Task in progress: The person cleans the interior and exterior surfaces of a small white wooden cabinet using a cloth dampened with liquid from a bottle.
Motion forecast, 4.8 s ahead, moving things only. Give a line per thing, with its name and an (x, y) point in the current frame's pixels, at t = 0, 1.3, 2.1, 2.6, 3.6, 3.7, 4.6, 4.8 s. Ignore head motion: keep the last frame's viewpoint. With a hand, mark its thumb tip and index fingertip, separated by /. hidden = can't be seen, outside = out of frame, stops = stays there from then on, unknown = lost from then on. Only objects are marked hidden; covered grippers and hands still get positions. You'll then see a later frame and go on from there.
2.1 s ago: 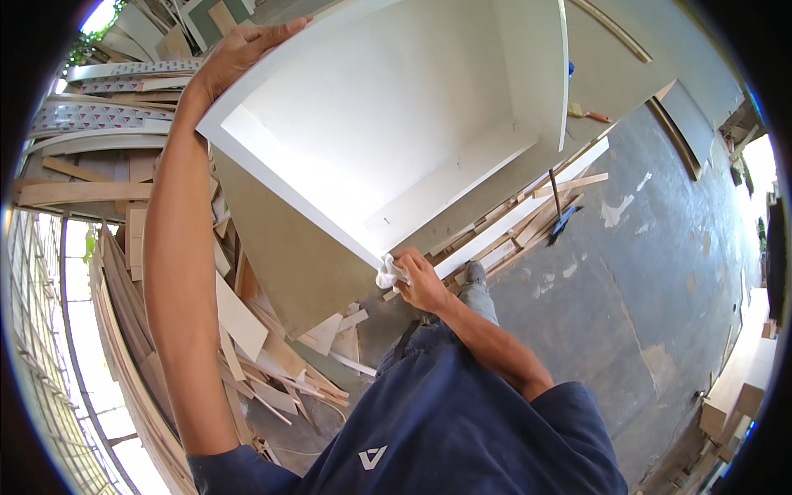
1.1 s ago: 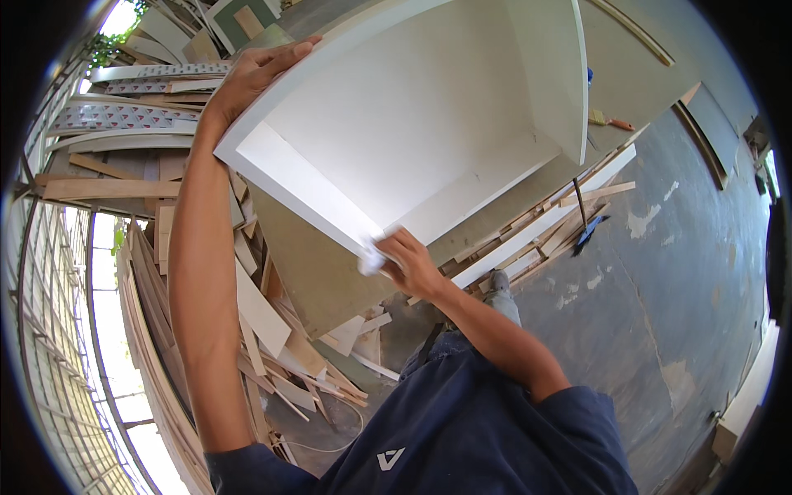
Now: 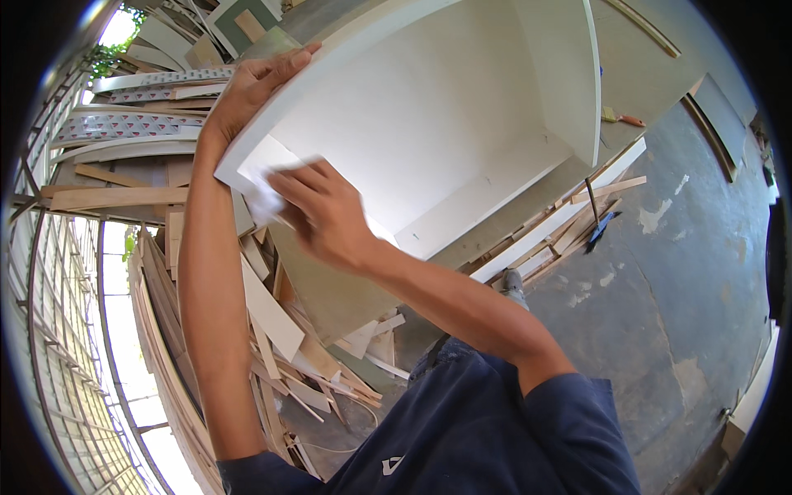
white wooden cabinet box: (415, 124) (432, 131) (429, 142) (427, 147) (447, 119) (445, 117) (463, 103) (439, 113)
white cloth: (264, 200) (268, 238) (413, 276) (395, 252) (589, 45) (591, 103) (570, 139) (571, 149)
left hand: (304, 60)/(316, 58) (309, 86)/(316, 65) (317, 78)/(322, 63) (319, 76)/(330, 63) (324, 107)/(328, 72) (330, 112)/(333, 74) (320, 127)/(321, 79) (325, 134)/(325, 82)
right hand: (302, 221)/(283, 189) (275, 231)/(267, 201) (424, 284)/(417, 268) (404, 253)/(400, 243) (586, 71)/(559, 44) (588, 125)/(566, 101) (564, 153)/(549, 129) (574, 172)/(568, 159)

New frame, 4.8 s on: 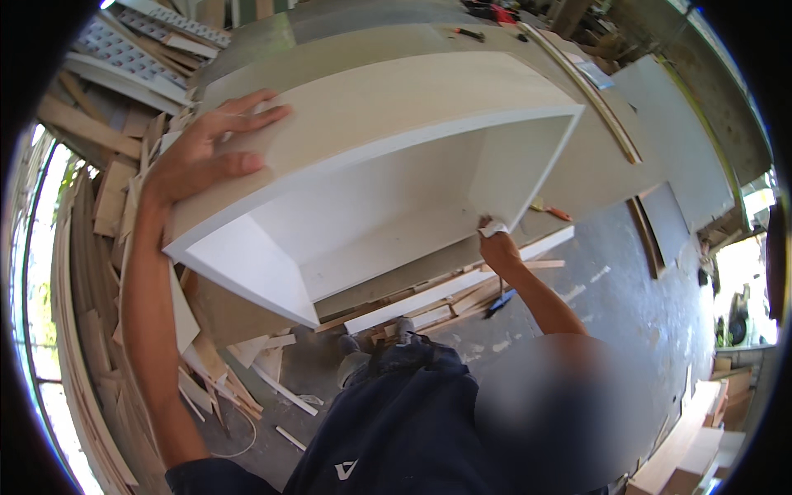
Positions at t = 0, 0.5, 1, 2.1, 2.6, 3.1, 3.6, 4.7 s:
white wooden cabinet box: (365, 179) (362, 215) (173, 343) (324, 238) (317, 229) (316, 233) (320, 234) (316, 239)
white cloth: (493, 226) (457, 302) (321, 386) (279, 326) (288, 305) (297, 323) stops
left hand: (261, 171)/(282, 115) (322, 241)/(321, 154) (212, 426)/(182, 333) (323, 330)/(261, 319) (308, 329)/(299, 333) (310, 333)/(304, 326) (310, 336)/(302, 329) (316, 334)/(311, 331)
right hand: (489, 248)/(487, 234) (486, 300)/(466, 277) (326, 408)/(326, 363) (389, 147)/(406, 124) (386, 153)/(401, 124) (393, 156)/(401, 124) (395, 160)/(403, 125) (392, 167)/(398, 127)

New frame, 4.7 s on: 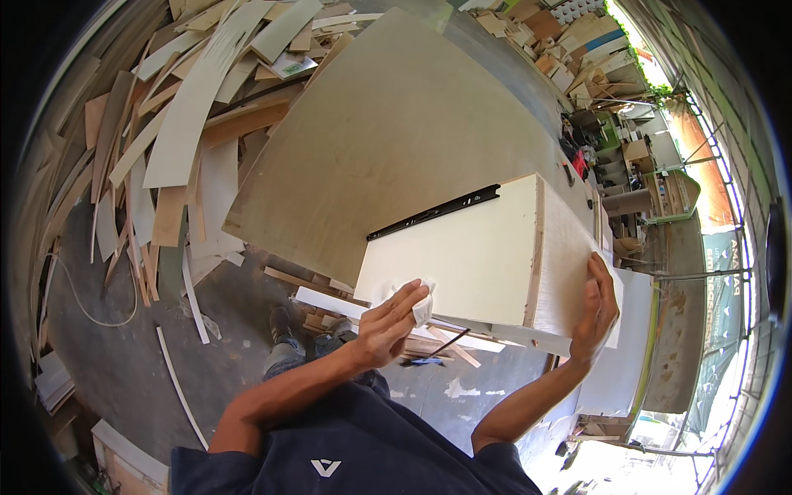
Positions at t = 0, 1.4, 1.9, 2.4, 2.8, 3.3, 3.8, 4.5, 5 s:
white wooden cabinet box: (505, 262) (510, 265) (511, 260) (519, 260) (490, 267) (497, 260) (497, 247) (496, 237) (489, 235)
white cloth: (411, 302) (428, 277) (500, 262) (521, 210) (457, 275) (374, 251) (393, 238) (409, 221) (502, 220)
left hand: (427, 319)/(426, 314) (432, 292)/(443, 282) (492, 266)/(507, 244) (512, 224)/(526, 206) (442, 294)/(455, 270) (378, 261)/(381, 246) (391, 254)/(398, 234) (416, 239)/(416, 211) (523, 254)/(527, 200)
right hand: (592, 282)/(593, 259) (589, 285)/(592, 261) (587, 286)/(591, 262) (587, 285)/(590, 261) (598, 293)/(596, 265) (604, 272)/(597, 249) (613, 245)/(599, 228) (607, 212)/(595, 204) (607, 198)/(592, 193)

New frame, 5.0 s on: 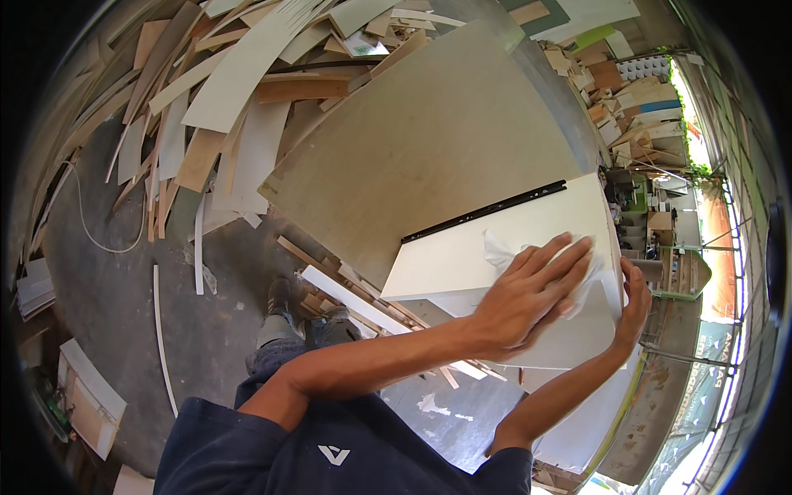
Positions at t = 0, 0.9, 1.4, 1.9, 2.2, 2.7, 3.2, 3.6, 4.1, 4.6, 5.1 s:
white wooden cabinet box: (520, 272) (526, 282) (530, 275) (531, 271) (530, 272) (528, 276) (516, 259) (532, 294) (558, 338) (532, 308) (550, 325)
white cloth: (544, 266) (408, 280) (392, 288) (494, 263) (401, 288) (483, 267) (397, 262) (302, 276) (352, 342) (482, 391) (475, 391)
left hand: (554, 304)/(574, 255) (419, 290)/(424, 267) (398, 298)/(404, 274) (501, 282)/(516, 253) (398, 303)/(409, 284) (477, 282)/(494, 258) (396, 278)/(402, 265) (306, 257)/(302, 246) (350, 330)/(333, 303) (475, 393)/(480, 378) (557, 395)/(606, 368)
right hand: (637, 270)/(623, 260) (647, 271)/(628, 262) (646, 259)/(627, 251) (650, 253)/(637, 248) (640, 261)/(627, 253) (622, 263)/(614, 260) (608, 217)/(602, 217) (610, 288)/(606, 280) (587, 430)/(586, 426) (478, 403)/(490, 383) (483, 386)/(478, 378)

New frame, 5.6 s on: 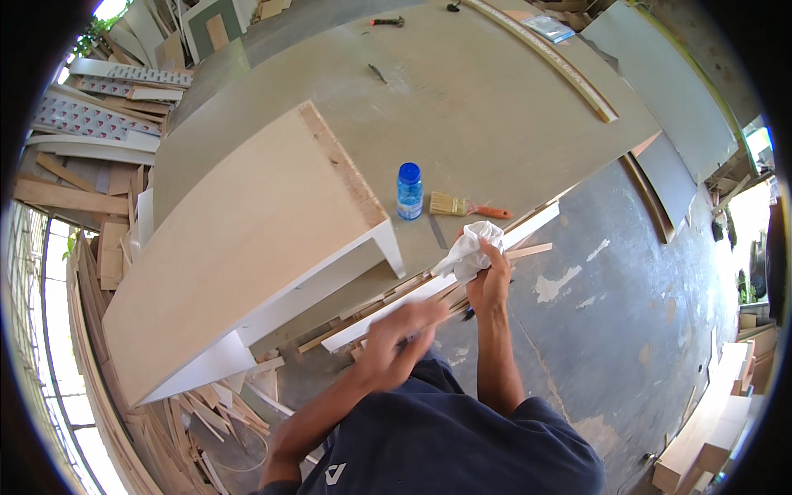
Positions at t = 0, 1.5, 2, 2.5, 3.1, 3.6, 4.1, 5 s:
white cloth: (473, 250) (508, 293) (482, 316) (496, 302) (472, 299) (469, 297) (472, 292) (402, 144)
blue plastic bottle: (410, 192) (474, 299) (472, 316) (468, 319) (447, 312) (451, 319) (450, 305) hidden
left hand: (428, 330)/(438, 309) (470, 303)/(473, 276) (461, 320)/(473, 289) (447, 325)/(455, 293) (429, 317)/(419, 292) (429, 322)/(420, 302) (431, 317)/(430, 291) (186, 365)/(139, 320)
right hand: (486, 240)/(478, 231) (529, 300)/(520, 281) (484, 312)/(483, 294) (491, 305)/(498, 287) (468, 308)/(473, 282) (467, 309)/(472, 281) (448, 310)/(458, 275) (397, 160)/(400, 132)

